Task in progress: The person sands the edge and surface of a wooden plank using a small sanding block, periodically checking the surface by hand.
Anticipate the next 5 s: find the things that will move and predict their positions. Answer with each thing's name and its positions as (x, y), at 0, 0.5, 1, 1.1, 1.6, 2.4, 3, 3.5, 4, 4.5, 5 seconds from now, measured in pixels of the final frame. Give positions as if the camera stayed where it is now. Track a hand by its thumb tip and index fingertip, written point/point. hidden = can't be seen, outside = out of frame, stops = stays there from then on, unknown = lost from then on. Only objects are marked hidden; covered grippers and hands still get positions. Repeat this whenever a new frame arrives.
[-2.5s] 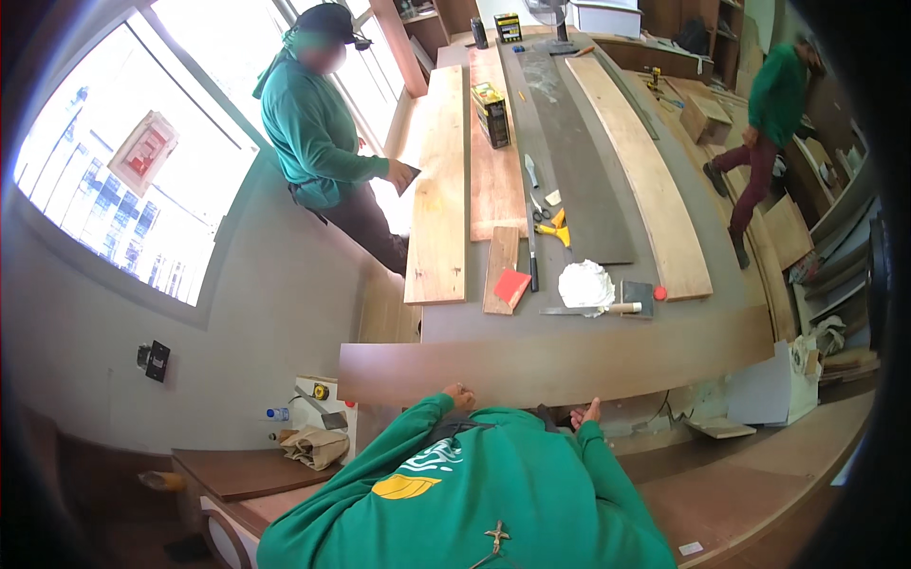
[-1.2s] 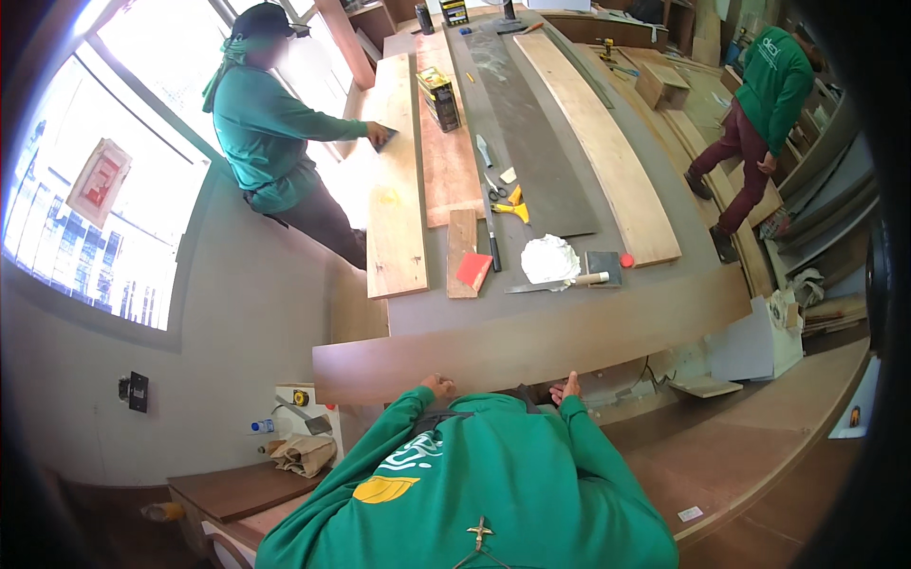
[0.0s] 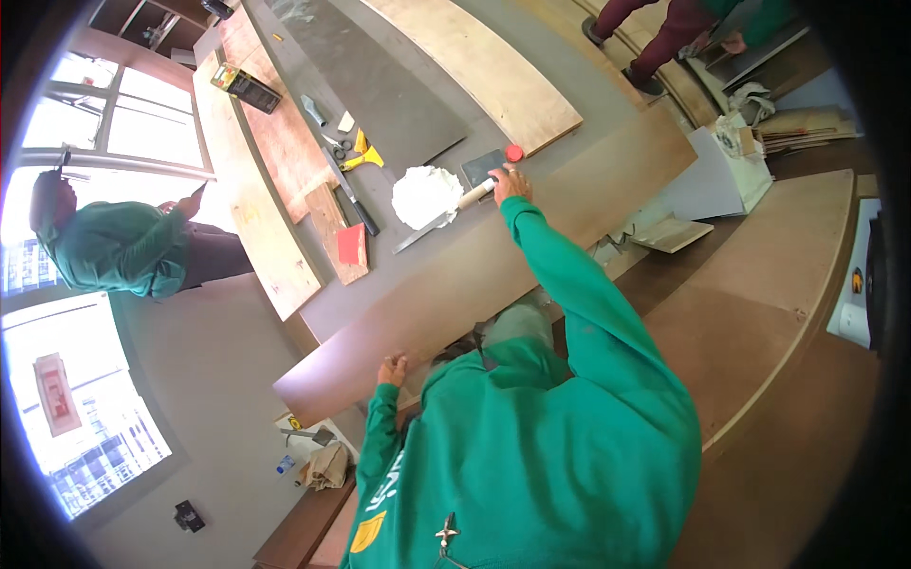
wooden sanding block with dark sandpaper: (484, 168) (497, 162) (493, 173) (502, 176) (531, 243) (645, 215) (703, 173) (700, 172) (674, 190) (677, 188) (705, 174)
metal file with pale handle: (447, 215) (439, 192) stops
left hand: (408, 354)/(407, 350) (437, 350)/(434, 347) (421, 348)/(421, 342) (419, 341)/(420, 337) (519, 209)/(525, 204) (633, 194)/(638, 175) stops
right hand: (503, 184)/(499, 171) (477, 184)/(483, 163) (483, 190)/(500, 161) (492, 192)/(512, 165) (537, 254)/(545, 225) (640, 211)/(651, 212) (699, 171)/(705, 171) (698, 172)/(701, 173) (682, 181)/(687, 181) (685, 180)/(688, 183) (700, 172)/(702, 172)

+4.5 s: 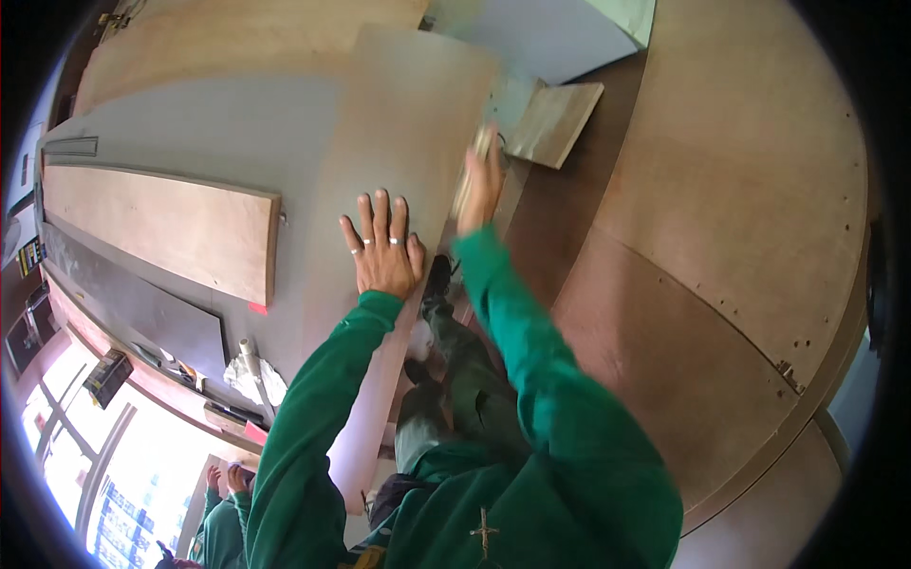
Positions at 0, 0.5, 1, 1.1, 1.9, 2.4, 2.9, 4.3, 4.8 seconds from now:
wooden sanding block with dark sandpaper: (473, 168) (520, 82) (494, 131) (478, 156) (465, 181) (431, 281) (419, 325) (475, 182) (545, 183)
right hand: (482, 137)/(501, 115) (511, 85)/(519, 68) (485, 136)/(504, 106) (475, 159)/(496, 128) (459, 190)/(482, 160) (432, 266)/(454, 234) (421, 293)/(444, 263) (463, 155)/(476, 134) (542, 158)/(559, 123)

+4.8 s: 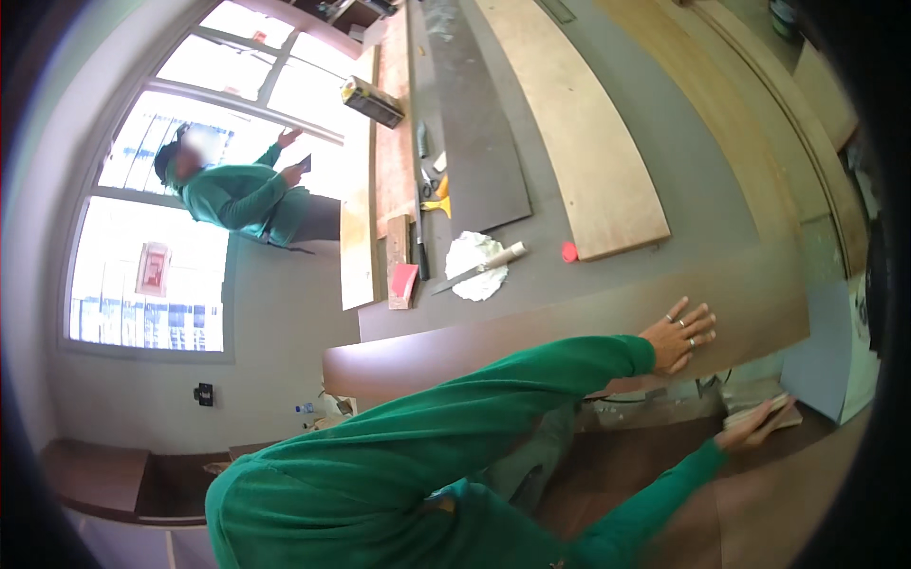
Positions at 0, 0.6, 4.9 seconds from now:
wooden sanding block with dark sandpaper: (760, 417) (579, 327) (522, 278)
left hand: (690, 358)/(714, 333) (528, 438)/(541, 430) (193, 388)/(182, 367)
right hand: (775, 403)/(794, 398) (557, 331)/(581, 303) unknown

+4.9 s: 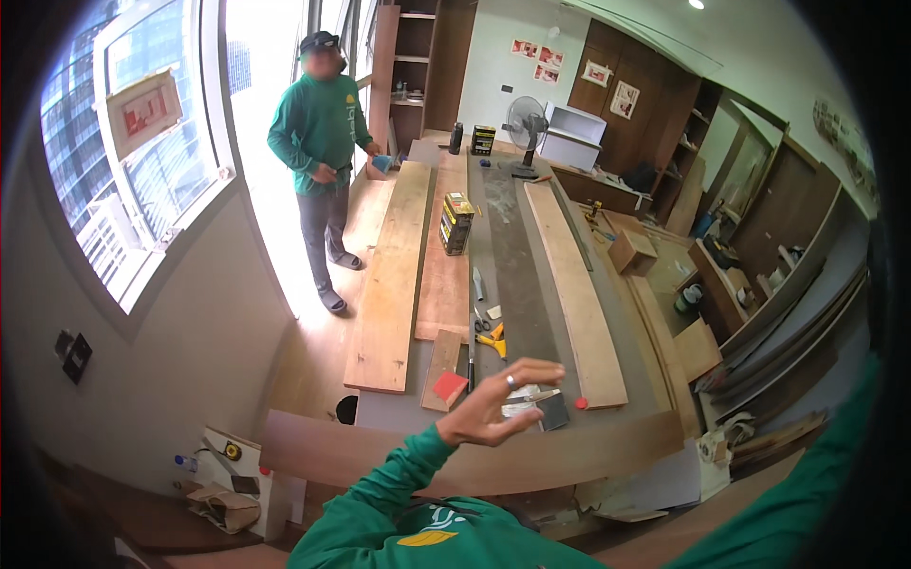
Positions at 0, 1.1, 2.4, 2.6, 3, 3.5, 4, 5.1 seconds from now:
left hand: (541, 413)/(560, 375) (402, 475)/(397, 470) (446, 499)/(443, 494) (467, 507)/(461, 503) (473, 510)/(467, 505) (463, 510)/(460, 507) (484, 486)/(480, 481) (434, 485)/(432, 484)
right hand: (830, 264)/(855, 194) (541, 504)/(541, 501) (562, 506)/(559, 505) (564, 517)/(560, 516) (543, 527)/(539, 525) (548, 518)/(545, 516) (557, 511)/(554, 511) (517, 527)/(520, 526)

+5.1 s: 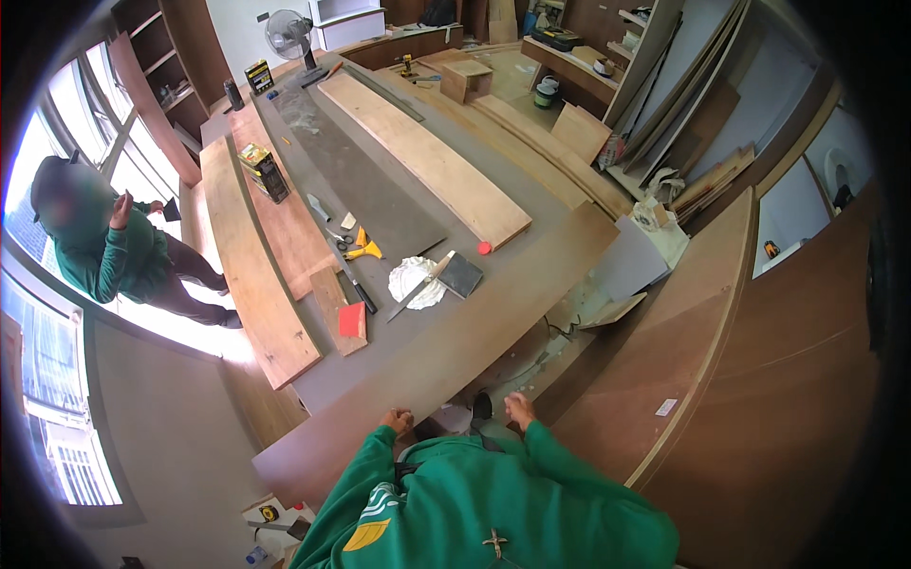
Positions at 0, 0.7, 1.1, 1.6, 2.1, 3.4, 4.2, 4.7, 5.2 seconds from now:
left hand: (408, 412)/(407, 411) (409, 408)/(412, 413) (395, 412)/(391, 410) (398, 412)/(395, 410) (379, 426)/(379, 422) (421, 432)/(419, 426) (411, 424)/(408, 419) (421, 431)/(417, 425) (425, 455)/(423, 450)
right hand: (506, 398)/(509, 393) (419, 375)/(312, 257) (405, 469)/(111, 333) (421, 424)/(377, 438) (403, 431)/(372, 448) (442, 422)/(426, 406) (442, 392)/(432, 376) (473, 379)/(467, 367) (503, 389)/(503, 379)

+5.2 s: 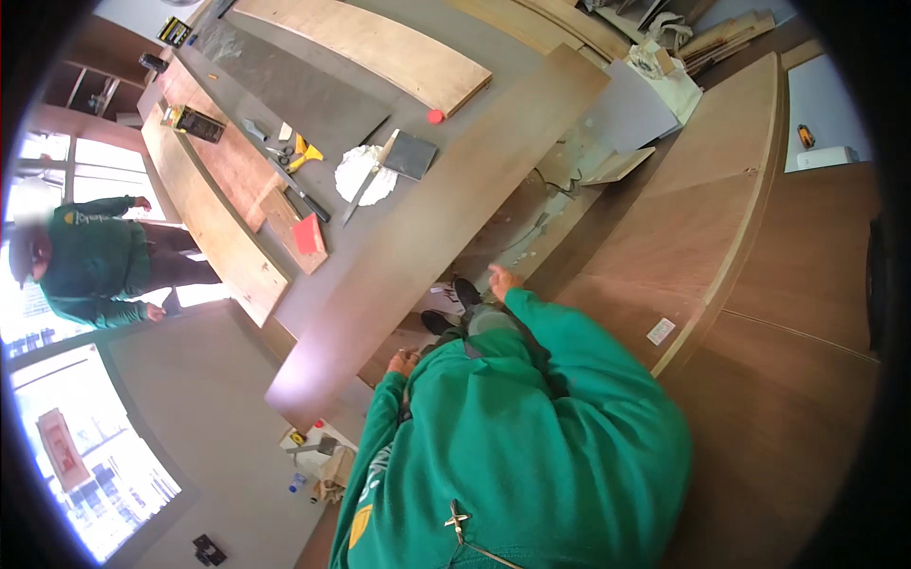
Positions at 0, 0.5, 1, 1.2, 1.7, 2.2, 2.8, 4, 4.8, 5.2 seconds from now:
wooden sanding block with dark sandpaper: (410, 155) (402, 154) (422, 139) (471, 195) (513, 291) (491, 265) (475, 272) (505, 243) (526, 254) (508, 253)
left hand: (417, 356)/(416, 350) (401, 353)/(401, 349) (397, 338)/(396, 334) (384, 297)/(386, 293) (389, 342)/(393, 334) (396, 350)/(399, 341) (393, 353)/(394, 341) (381, 330)/(382, 324) (442, 170)/(434, 164) (455, 179)/(445, 176)
right hand: (489, 276)/(490, 265) (404, 179)/(407, 138) (408, 152)/(441, 124) (459, 208)/(478, 186) (508, 306)/(513, 287) (497, 287)/(497, 266) (485, 290)/(482, 270) (539, 266)/(514, 226) (543, 254)/(535, 245) (516, 247)/(527, 243)

